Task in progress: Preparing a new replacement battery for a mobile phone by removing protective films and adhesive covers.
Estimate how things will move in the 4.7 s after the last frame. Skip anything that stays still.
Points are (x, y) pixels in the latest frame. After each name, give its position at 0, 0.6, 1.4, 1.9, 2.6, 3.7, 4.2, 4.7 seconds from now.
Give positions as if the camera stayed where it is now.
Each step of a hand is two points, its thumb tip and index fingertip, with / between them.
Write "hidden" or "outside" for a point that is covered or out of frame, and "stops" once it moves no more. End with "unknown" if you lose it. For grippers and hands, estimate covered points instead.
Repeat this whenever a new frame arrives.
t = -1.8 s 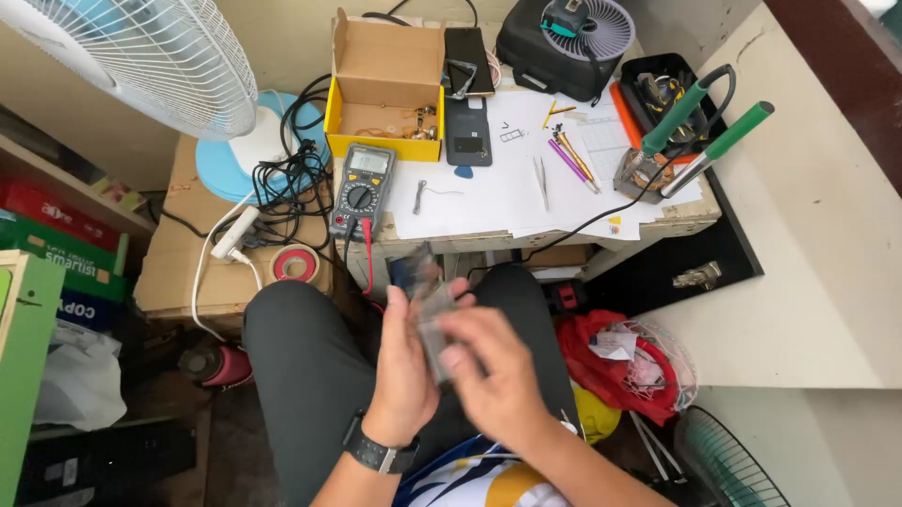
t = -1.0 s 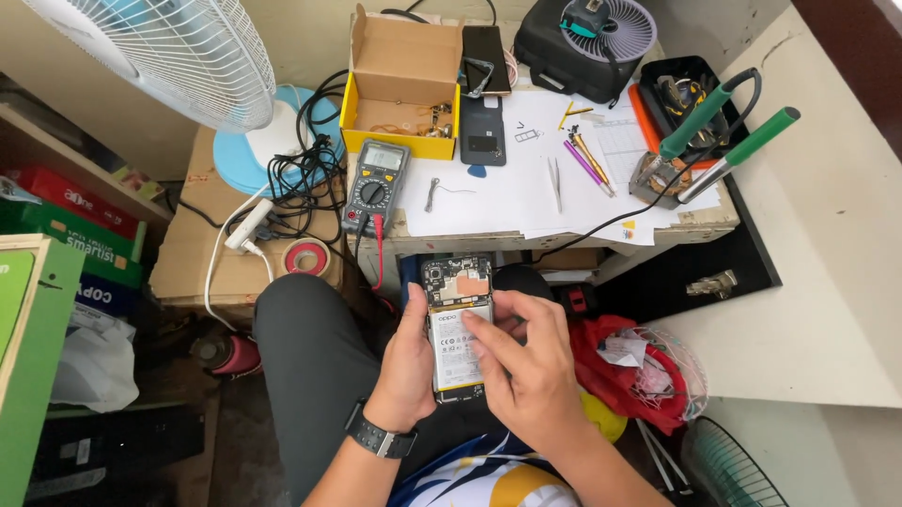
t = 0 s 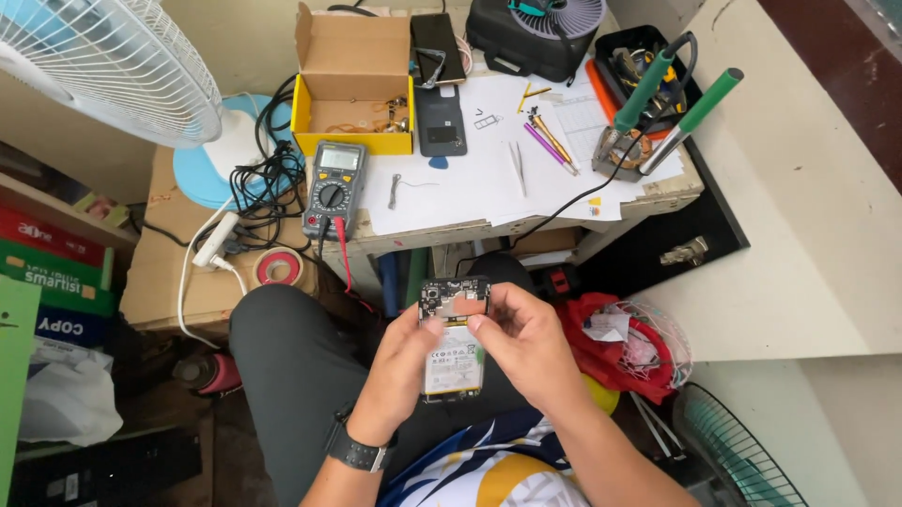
left hand: (440, 324)/(464, 313) (456, 326)/(473, 309) (458, 330)/(473, 314) (471, 330)/(474, 315) (468, 327)/(471, 312) (470, 340)/(477, 320) (466, 337)/(474, 318) (440, 327)/(484, 299)
right hand: (471, 319)/(472, 320) (470, 323)/(482, 330) (472, 326)/(484, 337) (475, 333)/(471, 327) (477, 330)/(472, 324) (483, 320)/(476, 312) (481, 319)/(476, 303) (489, 297)/(490, 263)

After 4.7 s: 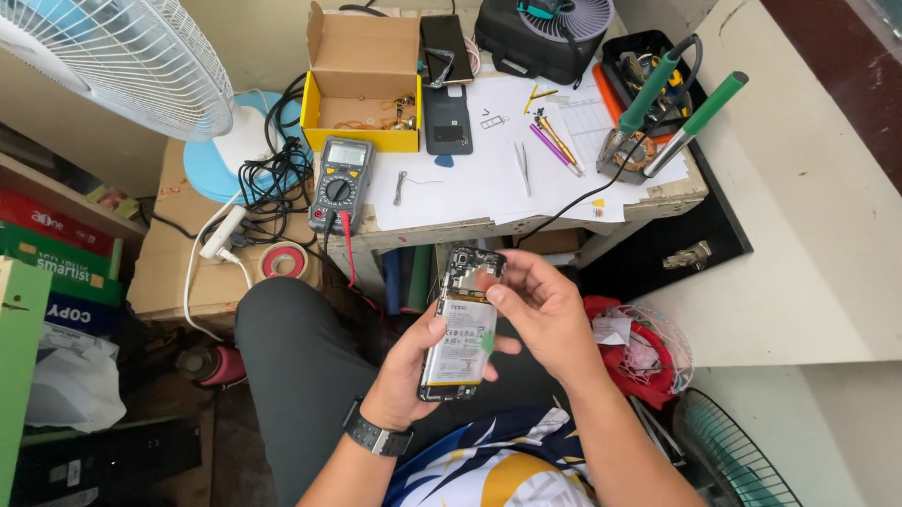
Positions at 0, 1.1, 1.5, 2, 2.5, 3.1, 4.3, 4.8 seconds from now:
smartphone with back cover off: (462, 324) (459, 308) stops
left hand: (443, 319)/(486, 294) (458, 321)/(438, 252) (470, 325)/(432, 255) stops
right hand: (492, 293)/(494, 260) (468, 313)/(460, 294) (475, 311)/(471, 294) stops

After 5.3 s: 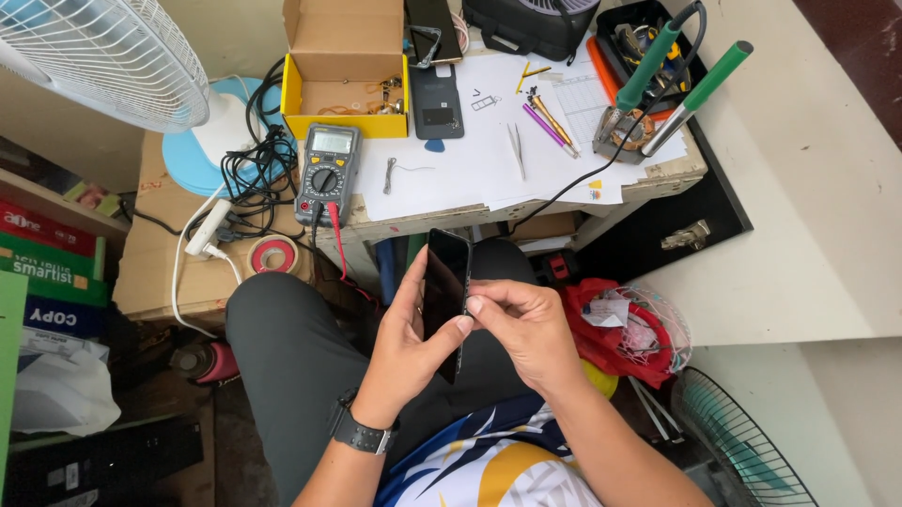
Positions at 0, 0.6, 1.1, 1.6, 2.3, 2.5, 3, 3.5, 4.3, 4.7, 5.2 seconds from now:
smartphone with back cover off: (447, 299) (446, 299) (445, 295) (444, 293) (442, 296) (441, 296) (441, 296) (434, 296) (440, 294) (431, 296) (417, 281)
left hand: (464, 323)/(422, 248) (462, 326)/(419, 249) (464, 317)/(422, 245) (462, 314)/(421, 244) (463, 316)/(420, 245) (462, 317)/(419, 246) (459, 316)/(419, 246) (450, 313)/(413, 245) (459, 320)/(417, 241) (445, 321)/(411, 246) (430, 313)/(401, 242)
right hand: (474, 304)/(469, 290) (472, 305)/(468, 290) (474, 303)/(471, 289) (473, 301)/(469, 288) (471, 302)/(464, 293) (471, 305)/(465, 294) (469, 305)/(464, 296) (456, 304)/(453, 290) (466, 303)/(460, 289) (453, 314)/(446, 300) (432, 307)/(422, 287)

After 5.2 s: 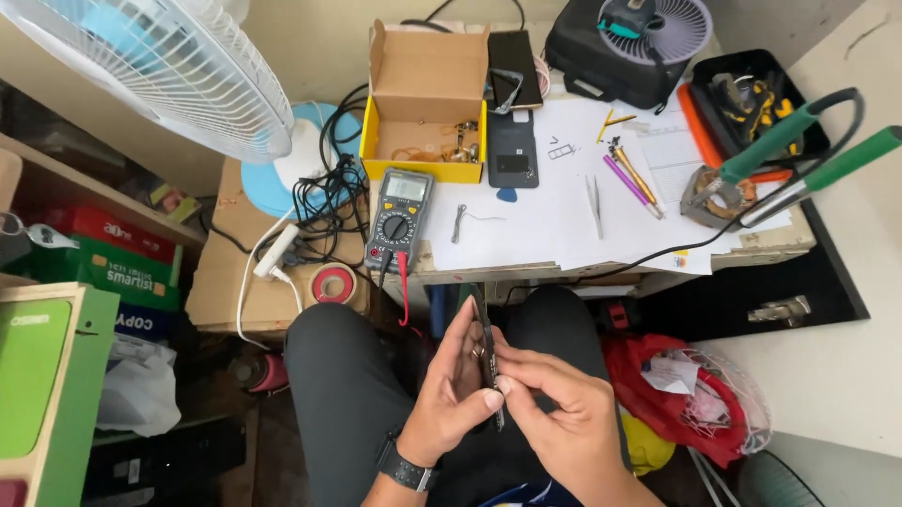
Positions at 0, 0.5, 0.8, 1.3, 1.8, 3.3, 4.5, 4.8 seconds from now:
smartphone with back cover off: (486, 352) (479, 346) (491, 343) (492, 335) (483, 339) (486, 354) (483, 351) (473, 367)
left hand: (498, 390)/(470, 303) (491, 380)/(465, 297) (503, 374)/(473, 292) (507, 369)/(466, 289) (504, 375)/(466, 289) (497, 393)/(470, 308) (503, 393)/(478, 311) (455, 370)/(492, 315)
right hand: (501, 384)/(493, 363) (493, 373)/(485, 354) (514, 371)/(511, 360) (528, 355)/(520, 354) (516, 360)/(511, 362) (504, 383)/(495, 368) (516, 379)/(509, 371) (515, 374)/(499, 366)

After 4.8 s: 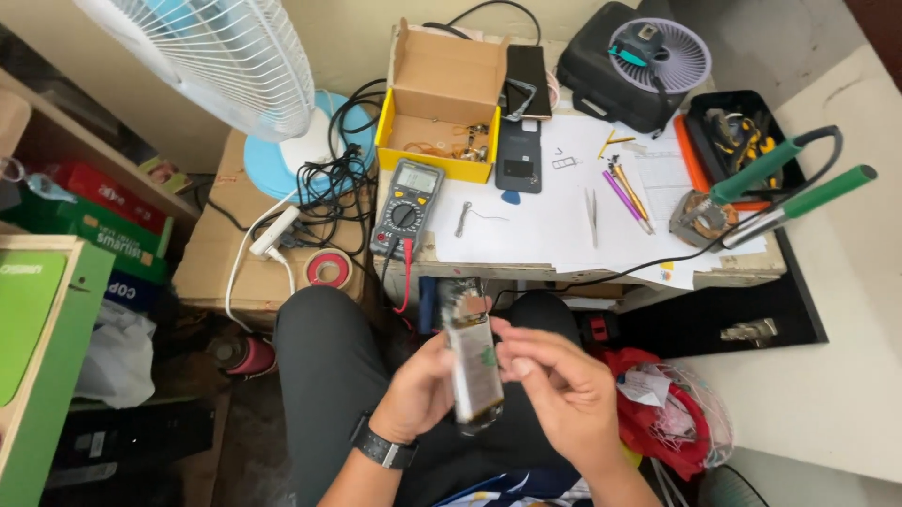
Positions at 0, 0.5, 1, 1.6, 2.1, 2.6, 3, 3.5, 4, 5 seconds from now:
smartphone with back cover off: (472, 355) (472, 362) (484, 371) (483, 374) (486, 369) (486, 369) (485, 375) (470, 352) (472, 352) (458, 332)
white phone battery with green tab: (475, 366) (471, 379) (480, 389) (478, 392) (482, 385) (483, 388) (483, 392) (474, 371) (480, 373) (490, 370)
left hand: (457, 354)/(492, 308) (438, 330)/(513, 320) (454, 339)/(508, 338) (456, 340)/(512, 356) (460, 342)/(515, 364) (456, 344)/(511, 346) (463, 345)/(514, 371) (437, 337)/(495, 326) (437, 339)/(499, 339) (424, 331)/(481, 324)
right hand: (515, 362)/(500, 353) (513, 350)/(507, 347) (512, 353)/(510, 345) (512, 354)/(509, 351) (531, 341)/(526, 336) (510, 356)/(516, 334) (517, 359)/(509, 337) (497, 362)/(498, 351) (517, 359)/(514, 355) (512, 358)/(517, 337)

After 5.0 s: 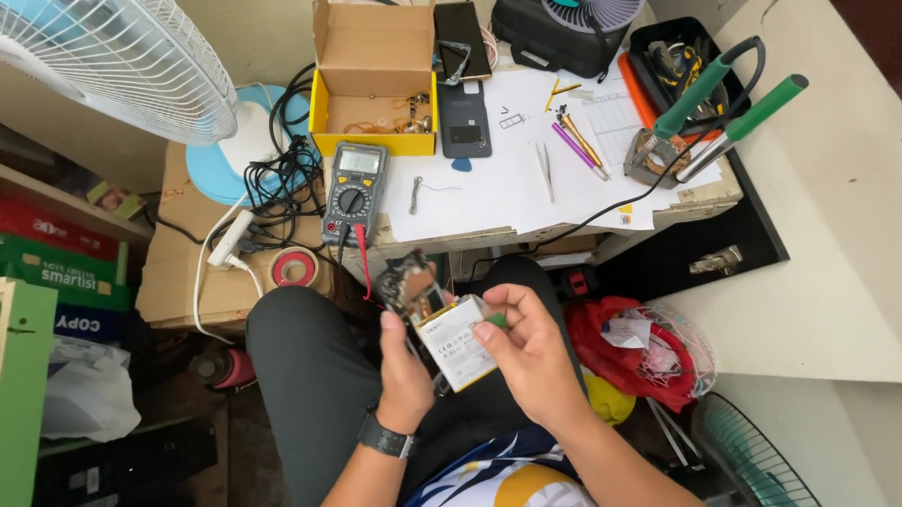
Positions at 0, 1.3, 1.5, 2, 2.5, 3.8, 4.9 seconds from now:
smartphone with back cover off: (423, 310) (521, 148) (612, 77) outside outside hidden hidden
white phone battery with green tab: (459, 342) (553, 282) (582, 292) (645, 277) (649, 283) (491, 305) (505, 306)
left hand: (388, 315)/(447, 298) (506, 161)/(498, 130) (585, 93)/(574, 34) outside outside (501, 292)/(503, 282) (507, 311)/(512, 298)
right hand: (479, 327)/(483, 305) (567, 274)/(561, 254) (605, 279)/(603, 258) (667, 290)/(669, 265) (669, 295)/(675, 269) (526, 293)/(528, 273) (559, 295)/(549, 283)

